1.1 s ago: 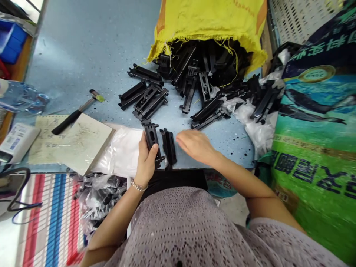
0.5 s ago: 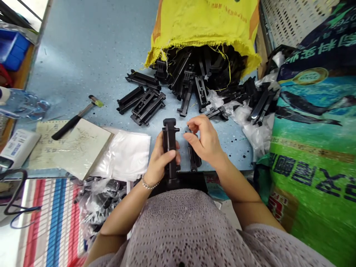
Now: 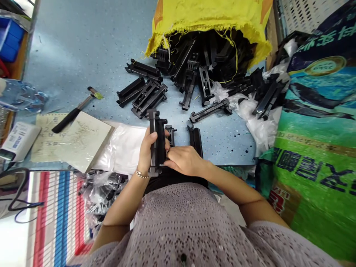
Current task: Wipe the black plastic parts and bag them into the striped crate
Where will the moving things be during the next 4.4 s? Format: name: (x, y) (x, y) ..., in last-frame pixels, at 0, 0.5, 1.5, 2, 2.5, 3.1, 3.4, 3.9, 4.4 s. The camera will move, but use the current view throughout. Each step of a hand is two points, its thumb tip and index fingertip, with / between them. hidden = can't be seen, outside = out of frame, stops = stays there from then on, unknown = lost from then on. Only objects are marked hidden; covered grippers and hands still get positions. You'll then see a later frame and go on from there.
black slotted plastic part: (171, 136) (171, 136) (171, 136) (171, 136) (171, 136) (171, 136) (203, 128) (208, 132) (208, 132)
black plastic part: (157, 142) (163, 141) (174, 137) (173, 149) (172, 150) (172, 150) (181, 140) (166, 157) (170, 140)
black plastic part: (209, 112) (206, 101) (161, 140) (185, 150) stops
black plastic part: (189, 91) (189, 91) (189, 91) (189, 90) (160, 137) (154, 143) (172, 151) (159, 156) (165, 139)
right hand: (165, 159)/(173, 159) (212, 106)/(205, 98) (166, 150)/(173, 155) (188, 97)/(193, 92) (175, 126)/(180, 131) (171, 152)/(174, 151) (204, 138)/(204, 122) (186, 152)/(179, 145) (179, 150)/(174, 142)

